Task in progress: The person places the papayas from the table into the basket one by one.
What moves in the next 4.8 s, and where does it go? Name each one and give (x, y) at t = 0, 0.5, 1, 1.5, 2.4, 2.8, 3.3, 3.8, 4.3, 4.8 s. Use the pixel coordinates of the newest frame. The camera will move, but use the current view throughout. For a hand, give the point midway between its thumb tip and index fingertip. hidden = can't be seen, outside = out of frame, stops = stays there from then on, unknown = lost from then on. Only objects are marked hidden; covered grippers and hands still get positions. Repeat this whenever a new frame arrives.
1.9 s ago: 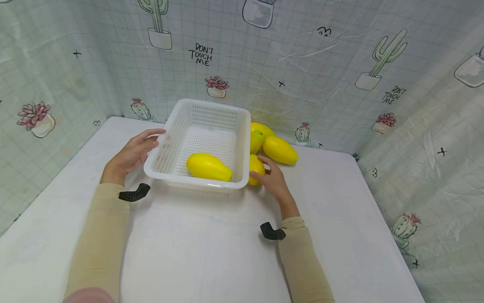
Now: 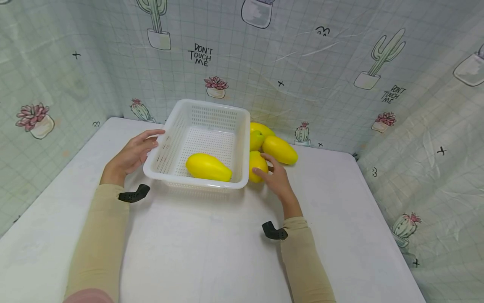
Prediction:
yellow papaya: (258, 167) (258, 166) (259, 165) (259, 164) (262, 162) (262, 161) (261, 160) (262, 159) (261, 158) (259, 155)
right hand: (255, 161) (256, 160) (257, 159) (258, 158) (260, 156) (261, 156) (261, 155) (261, 154) stops

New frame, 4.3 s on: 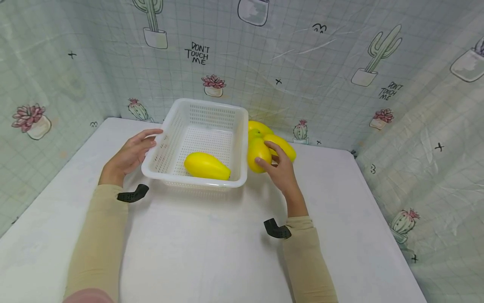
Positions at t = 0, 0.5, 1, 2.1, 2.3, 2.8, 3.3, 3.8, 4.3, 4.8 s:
yellow papaya: (259, 156) (257, 153) (254, 149) (246, 149) (243, 149) (238, 150) (233, 150) (225, 156) (204, 154) (204, 154)
right hand: (259, 150) (258, 149) (254, 146) (246, 145) (244, 145) (239, 145) (235, 147) stops

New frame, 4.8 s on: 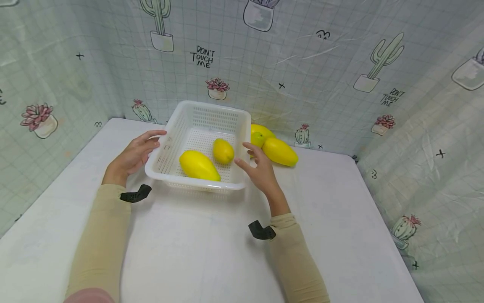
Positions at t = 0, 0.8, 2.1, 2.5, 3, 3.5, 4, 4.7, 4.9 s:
right hand: (237, 152) (246, 150) (255, 147) (256, 146) (256, 144) stops

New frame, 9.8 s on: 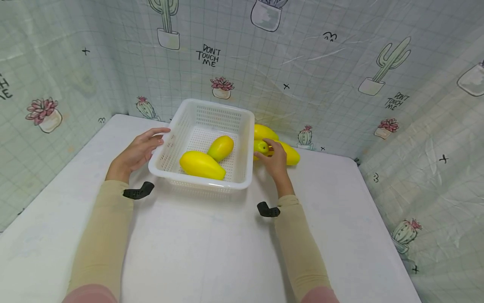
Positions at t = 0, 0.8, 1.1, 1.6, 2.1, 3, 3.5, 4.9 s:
yellow papaya with green tip: (256, 150) (257, 152) (258, 152) (259, 153) (260, 154) (264, 153) (265, 152) (269, 146)
right hand: (258, 145) (259, 147) (260, 148) (262, 150) (264, 149) (270, 148) (272, 147) (278, 141)

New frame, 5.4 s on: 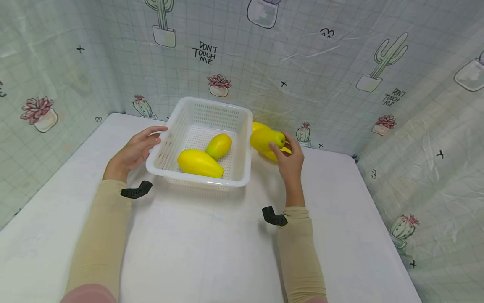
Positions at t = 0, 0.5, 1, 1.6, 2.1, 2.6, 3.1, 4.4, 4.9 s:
yellow papaya with green tip: (267, 141) (263, 139) (255, 140) (242, 144) (236, 148) (230, 157) (226, 165) stops
right hand: (276, 136) (271, 135) (262, 135) (247, 140) (242, 144) (240, 145) (243, 144) (249, 143) (253, 143)

